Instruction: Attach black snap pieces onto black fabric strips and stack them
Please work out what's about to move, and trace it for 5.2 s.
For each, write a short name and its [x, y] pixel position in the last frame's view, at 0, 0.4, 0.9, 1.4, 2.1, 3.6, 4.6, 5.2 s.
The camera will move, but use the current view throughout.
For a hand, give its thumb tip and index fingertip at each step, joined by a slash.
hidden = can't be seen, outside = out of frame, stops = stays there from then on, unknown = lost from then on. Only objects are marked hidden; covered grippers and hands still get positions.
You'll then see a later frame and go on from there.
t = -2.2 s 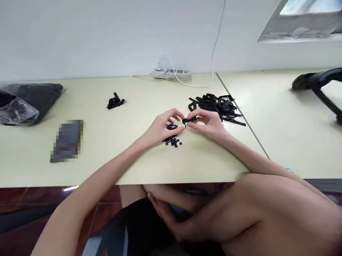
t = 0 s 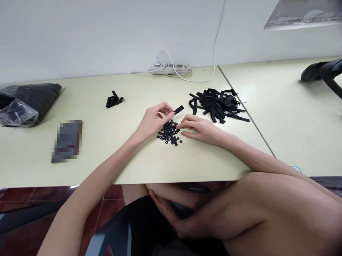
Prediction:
black fabric strip: [176, 112] [176, 114] [179, 117] [180, 117] [183, 119] [184, 120] [180, 116] [182, 119]
left hand: [176, 114]/[172, 116] [176, 116]/[173, 118] [180, 118]/[177, 120] [182, 118]/[178, 120] [181, 121]/[182, 122] [181, 122]/[182, 123] [176, 114]/[175, 118] [179, 118]/[178, 121]
right hand: [179, 137]/[179, 131] [178, 139]/[177, 134] [178, 139]/[179, 136] [181, 134]/[182, 128] [185, 126]/[185, 123] [185, 122]/[184, 116] [184, 126]/[183, 127] [182, 131]/[180, 131]

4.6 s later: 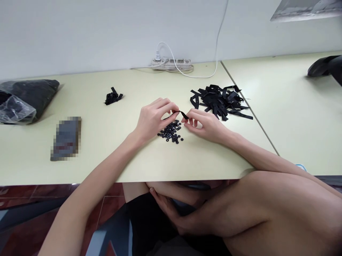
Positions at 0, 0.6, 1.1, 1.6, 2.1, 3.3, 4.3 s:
black fabric strip: [182, 113] [184, 117] [183, 119] [183, 118] [187, 121] [184, 119] [186, 116]
left hand: [177, 111]/[176, 115] [180, 115]/[179, 119] [181, 118]/[180, 120] [182, 118]/[181, 119] [183, 120]/[182, 122] [181, 121]/[181, 122] [181, 118]/[181, 119]
right hand: [185, 124]/[184, 125] [183, 128]/[181, 129] [183, 128]/[182, 131] [184, 128]/[182, 129] [187, 118]/[185, 117] [185, 121]/[184, 121] [187, 117]/[186, 119]

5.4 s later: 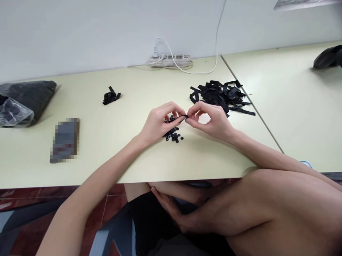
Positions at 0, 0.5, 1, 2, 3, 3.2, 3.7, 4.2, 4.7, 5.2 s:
black fabric strip: [184, 117] [183, 116] [184, 119] [185, 111] [161, 90] [131, 83] [116, 93] hidden hidden hidden
black fabric strip: hidden hidden hidden hidden hidden hidden [199, 102] [185, 104] [173, 109] [162, 102]
left hand: [184, 118]/[185, 118] [181, 113]/[185, 114] [186, 117]/[186, 118] [185, 114]/[181, 114] [158, 88]/[160, 97] [133, 80]/[131, 89] [117, 85]/[109, 86] [165, 102]/[165, 96] [171, 109]/[174, 108] [167, 99]/[158, 100]
right hand: [186, 121]/[189, 119] [189, 113]/[188, 114] [186, 119]/[188, 120] [188, 112]/[192, 115] [186, 118]/[186, 122] [186, 118]/[186, 122] [198, 105]/[193, 104] [192, 110]/[183, 107] [186, 116]/[181, 114] [179, 124]/[178, 126]

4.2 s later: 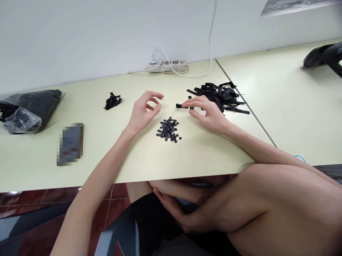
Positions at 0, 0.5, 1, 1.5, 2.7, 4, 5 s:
black fabric strip: [183, 106] [171, 111] [161, 105] [159, 104] [179, 115] [177, 118] [163, 124]
left hand: [163, 105]/[164, 99] [169, 111]/[172, 110] [165, 101]/[157, 103] [163, 102]/[160, 101] [177, 112]/[179, 112] [175, 116]/[179, 115] [164, 118]/[168, 121]
right hand: [190, 111]/[180, 109] [184, 117]/[179, 116] [178, 125]/[177, 127] [176, 128]/[178, 128] [176, 116]/[181, 118] [181, 117]/[182, 118] [180, 126]/[178, 128]

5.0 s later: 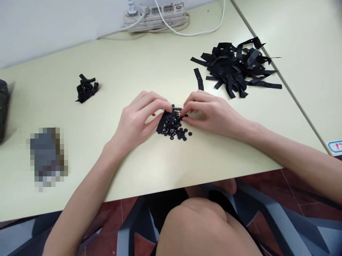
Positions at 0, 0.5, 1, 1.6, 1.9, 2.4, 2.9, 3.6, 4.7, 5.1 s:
black fabric strip: [164, 119] [178, 124] [177, 124] [176, 122] [179, 120] [181, 121] [176, 114] [78, 79] hidden hidden
small black snap piece: [181, 115] [186, 107] [183, 115] hidden hidden hidden hidden hidden hidden hidden
left hand: [164, 110]/[170, 113] [173, 119]/[180, 121] [178, 116]/[180, 118] [181, 117]/[180, 117] [179, 115]/[179, 114] [178, 119]/[179, 118] [181, 111]/[174, 111] [74, 74]/[73, 85] [172, 118]/[177, 113] [171, 100]/[175, 101]
right hand: [185, 116]/[183, 119] [192, 103]/[191, 111] [185, 113]/[183, 116] [185, 118]/[183, 118] [185, 116]/[183, 117] [189, 114]/[184, 121] [187, 110]/[185, 115] [192, 110]/[183, 116] [191, 115]/[184, 126] [201, 110]/[192, 120]

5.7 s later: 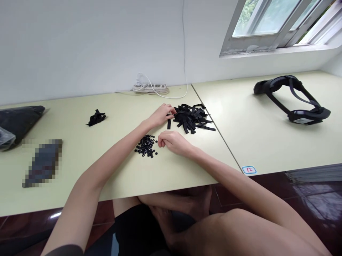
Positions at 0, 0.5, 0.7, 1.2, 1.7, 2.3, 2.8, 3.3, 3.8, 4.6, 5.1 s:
black fabric strip: [175, 114] [167, 117] [154, 113] [150, 116] [158, 113] [137, 124] [139, 126] [146, 130] [147, 133] [148, 133] [150, 134]
left hand: [174, 117]/[176, 115] [164, 117]/[164, 117] [153, 113]/[152, 114] [150, 117]/[149, 117] [158, 114]/[159, 113] [139, 121]/[138, 121] [143, 124]/[143, 125] [147, 127]/[149, 130] [149, 130]/[147, 131] [149, 128]/[148, 131] [152, 134]/[151, 132]
right hand: [167, 141]/[162, 148] [162, 140]/[161, 147] [163, 141]/[161, 147] [165, 140]/[165, 146] [166, 141]/[165, 146] [162, 138]/[158, 139] [156, 139]/[157, 140] [157, 142]/[156, 140] [158, 142]/[157, 143] [157, 136]/[159, 137] [154, 135]/[156, 134]

